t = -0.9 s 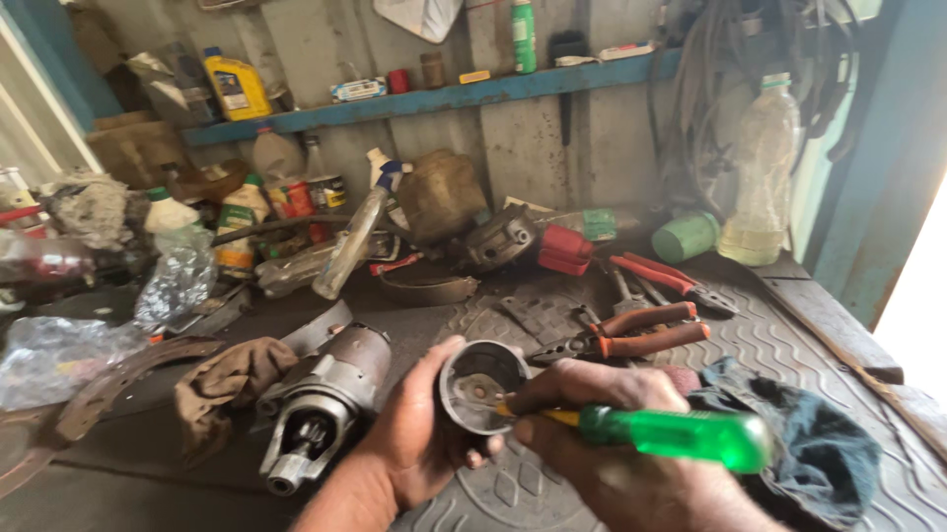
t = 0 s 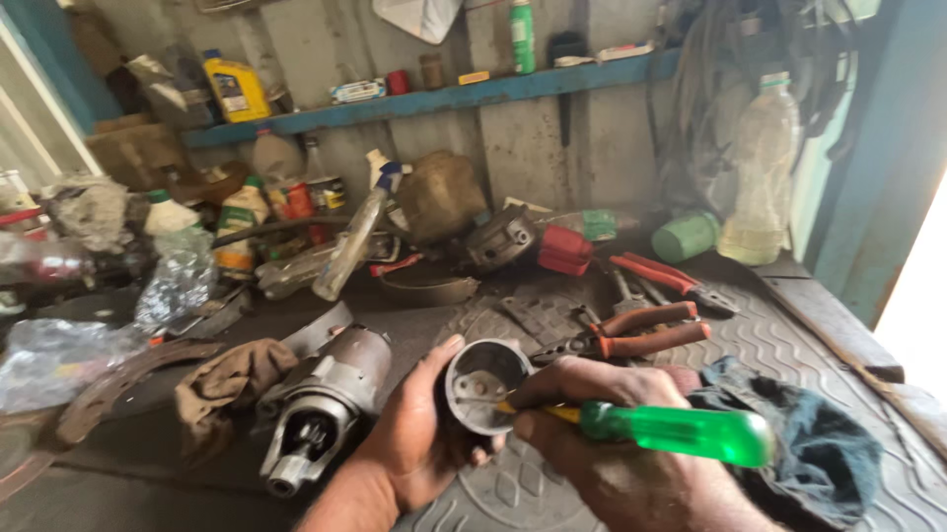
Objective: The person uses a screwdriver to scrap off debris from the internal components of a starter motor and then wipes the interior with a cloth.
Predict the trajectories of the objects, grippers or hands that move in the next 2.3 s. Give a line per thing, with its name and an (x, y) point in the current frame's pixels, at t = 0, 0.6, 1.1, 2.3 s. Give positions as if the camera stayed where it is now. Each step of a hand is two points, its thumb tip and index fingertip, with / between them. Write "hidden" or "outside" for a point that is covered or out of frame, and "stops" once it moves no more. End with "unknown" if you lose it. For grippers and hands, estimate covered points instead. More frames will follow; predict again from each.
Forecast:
green-handled screwdriver: (636, 427) (659, 389) (653, 424) (622, 450)
round metal motor end cap: (485, 387) (491, 368) (475, 386) (477, 391)
left hand: (449, 336)/(507, 371) (443, 330)/(498, 376) (435, 328)/(493, 357) (441, 330)/(502, 374)
right hand: (518, 428)/(521, 404) (546, 406)/(544, 388) (532, 426)/(531, 411) (505, 433)/(501, 407)

